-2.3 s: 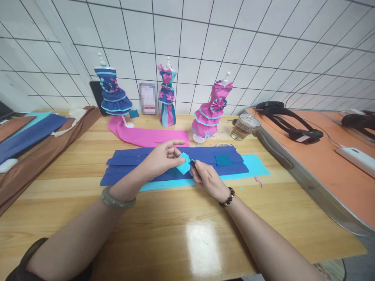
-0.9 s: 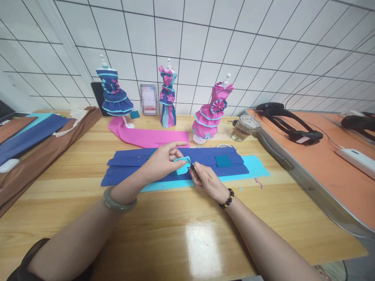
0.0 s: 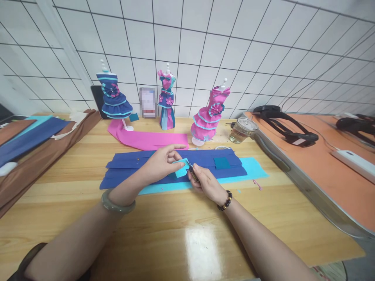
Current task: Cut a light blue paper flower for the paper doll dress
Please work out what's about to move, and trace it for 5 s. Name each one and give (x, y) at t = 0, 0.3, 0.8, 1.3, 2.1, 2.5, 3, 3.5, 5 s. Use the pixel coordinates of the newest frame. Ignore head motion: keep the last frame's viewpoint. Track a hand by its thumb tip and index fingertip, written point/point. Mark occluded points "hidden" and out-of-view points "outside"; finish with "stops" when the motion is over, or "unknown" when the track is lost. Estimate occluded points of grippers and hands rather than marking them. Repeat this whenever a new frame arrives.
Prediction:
small light blue paper piece: (182, 168) (177, 159) (183, 174) (186, 163) (181, 156) (181, 153) (182, 153) (184, 158) (186, 158)
small black thread snips: (192, 171) (188, 169) (198, 165) (203, 162) (204, 161) (192, 168) (194, 171) stops
left hand: (186, 164)/(187, 147) (179, 155)/(177, 139) (187, 171)/(189, 153) (189, 164)/(190, 166) (185, 158)/(182, 162) (183, 155)/(181, 159) (185, 157)/(184, 160) (188, 161)/(187, 163) (191, 161)/(188, 163)
right hand: (196, 165)/(191, 180) (190, 171)/(186, 181) (190, 170)/(191, 176) (194, 164)/(193, 169) (196, 164)/(192, 164) (197, 162)/(187, 176) (198, 162)/(187, 176) (199, 162)/(187, 175) (199, 161)/(193, 175)

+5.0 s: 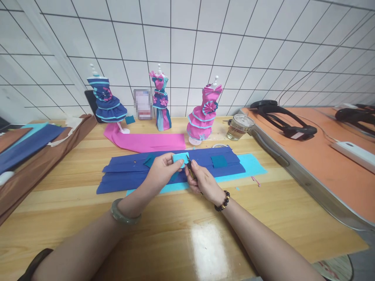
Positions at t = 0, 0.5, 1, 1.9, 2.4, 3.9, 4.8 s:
left hand: (185, 161)/(183, 164) (185, 162)/(184, 164) (186, 162)/(184, 163) (184, 163)/(186, 164) (185, 164)/(186, 164) (180, 163)/(181, 159) (178, 162)/(180, 152)
right hand: (194, 161)/(188, 175) (194, 161)/(191, 177) (193, 162)/(192, 178) (192, 163)/(190, 178) (193, 162)/(191, 178) (190, 165)/(191, 181) (188, 167)/(191, 182)

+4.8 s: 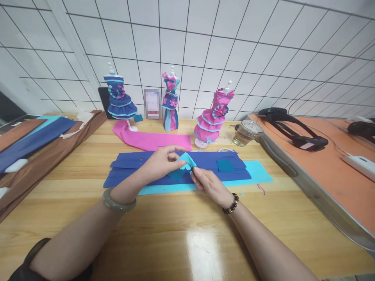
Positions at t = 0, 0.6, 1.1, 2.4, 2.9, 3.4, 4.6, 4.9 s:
small light blue paper piece: (187, 161) (188, 161) (188, 161) (188, 164) (189, 165) (189, 167) (191, 171) (191, 171)
left hand: (186, 163)/(187, 152) (186, 160)/(187, 150) (186, 160)/(187, 150) (189, 167)/(192, 153) (191, 169)/(192, 154) stops

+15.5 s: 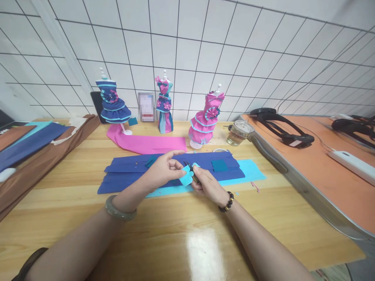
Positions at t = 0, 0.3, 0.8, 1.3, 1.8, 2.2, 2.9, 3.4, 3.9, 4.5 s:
small light blue paper piece: (186, 176) (186, 176) (186, 177) (185, 177) (183, 177) (182, 176) (180, 174) (179, 171) (179, 168) (181, 162)
left hand: (187, 172)/(186, 153) (187, 173)/(186, 153) (187, 175)/(186, 155) (185, 174)/(186, 154) (184, 173)/(185, 153) (184, 172)/(184, 152) (182, 170)/(182, 150) (181, 168)/(181, 148) (181, 165)/(179, 146) (185, 165)/(185, 166)

